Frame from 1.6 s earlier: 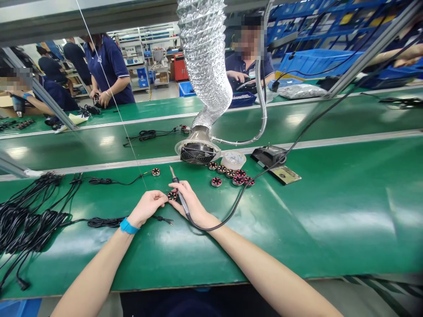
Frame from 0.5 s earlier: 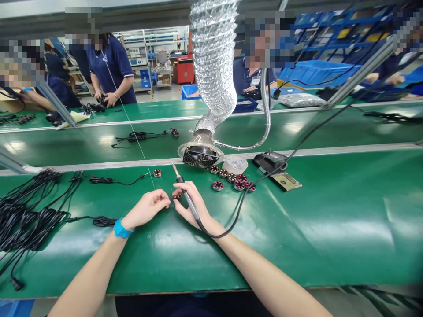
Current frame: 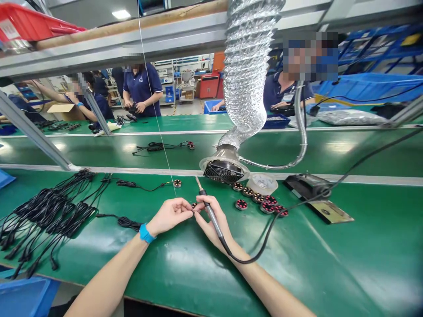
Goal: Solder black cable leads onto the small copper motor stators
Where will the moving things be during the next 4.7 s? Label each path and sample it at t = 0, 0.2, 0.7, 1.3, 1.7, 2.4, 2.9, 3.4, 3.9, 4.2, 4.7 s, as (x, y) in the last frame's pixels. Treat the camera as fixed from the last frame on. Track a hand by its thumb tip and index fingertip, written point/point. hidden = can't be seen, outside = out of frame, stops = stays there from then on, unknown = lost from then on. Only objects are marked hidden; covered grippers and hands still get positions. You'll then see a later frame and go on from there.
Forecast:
grey soldering iron: (210, 210) (210, 210) (211, 210) (211, 209) (208, 210) (205, 214) (207, 211) (214, 208) (222, 210) (220, 211) (220, 213)
left hand: (194, 213)/(192, 213) (192, 210)/(191, 214) (195, 210)/(192, 213) (194, 212)/(193, 207) (194, 213)/(193, 213) (194, 216)/(190, 222) (195, 211)/(190, 216) (192, 202)/(187, 206) stops
right hand: (197, 211)/(198, 199) (197, 211)/(198, 200) (197, 209)/(200, 198) (197, 209)/(199, 198) (195, 211)/(196, 200) (196, 213)/(192, 203) (198, 211)/(195, 201) (206, 202)/(202, 193) (210, 202)/(203, 203) (208, 203)/(202, 206) (207, 205)/(200, 207)

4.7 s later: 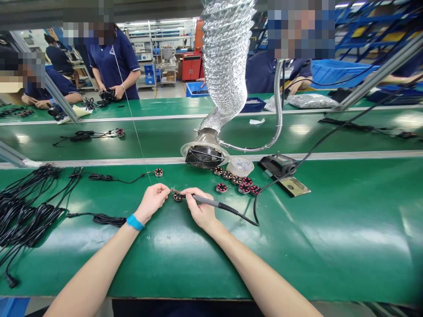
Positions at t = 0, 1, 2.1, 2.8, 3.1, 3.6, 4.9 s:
grey soldering iron: (200, 199) (202, 198) (202, 199) (201, 199) (199, 198) (181, 196) (183, 195)
right hand: (188, 193)/(181, 196) (190, 192)/(183, 194) (189, 193)/(182, 195) (188, 193)/(182, 195) (188, 191)/(181, 191) (175, 193)/(168, 183) (177, 196)/(171, 184)

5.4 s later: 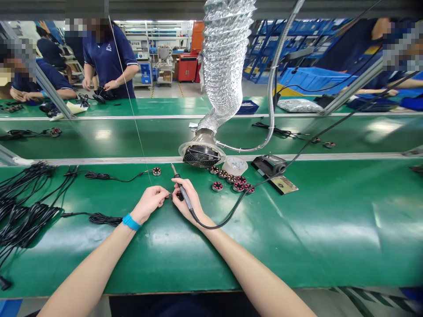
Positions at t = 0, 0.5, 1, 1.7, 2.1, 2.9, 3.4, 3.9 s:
grey soldering iron: (184, 194) (191, 192) (205, 193) stops
right hand: (178, 192)/(172, 180) (182, 186)/(179, 180) (192, 188)/(186, 194) (190, 189)/(184, 195) (192, 188)/(185, 194) (190, 188)/(184, 195) (193, 188)/(186, 193) (191, 185)/(185, 189)

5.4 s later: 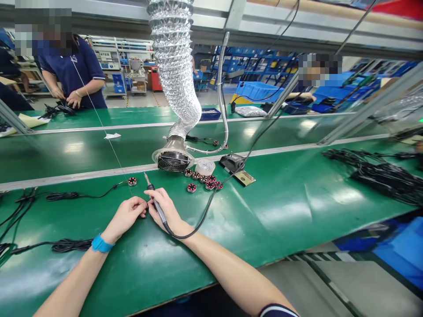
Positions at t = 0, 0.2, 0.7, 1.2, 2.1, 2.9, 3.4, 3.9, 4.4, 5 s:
grey soldering iron: (157, 204) (153, 205) (154, 205) (159, 200) (160, 201) (162, 203) (163, 202) (163, 200) (178, 197) (175, 204)
thin solder wire: (100, 121) (100, 122) (95, 114) (95, 114) stops
right hand: (152, 204)/(144, 193) (152, 205)/(142, 196) (152, 206)/(142, 195) (154, 204)/(146, 190) (155, 207)/(147, 194) (154, 209)/(150, 192) (155, 208)/(152, 190) (155, 207)/(152, 188) (166, 193)/(161, 195) (163, 201)/(158, 205)

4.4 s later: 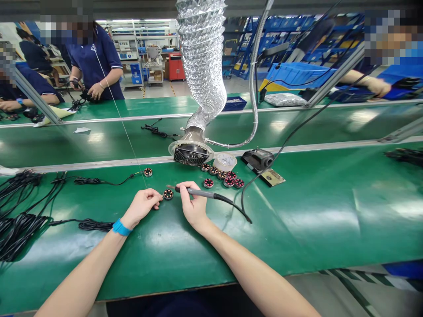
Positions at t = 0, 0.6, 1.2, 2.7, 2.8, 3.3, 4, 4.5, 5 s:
grey soldering iron: (195, 192) (191, 198) (192, 198) (179, 192) stops
right hand: (183, 186)/(177, 188) (179, 194)/(174, 198) (179, 193)/(174, 197) (174, 194)/(169, 180) (173, 199)/(167, 180) (172, 195)/(165, 180) (170, 195)/(167, 179) stops

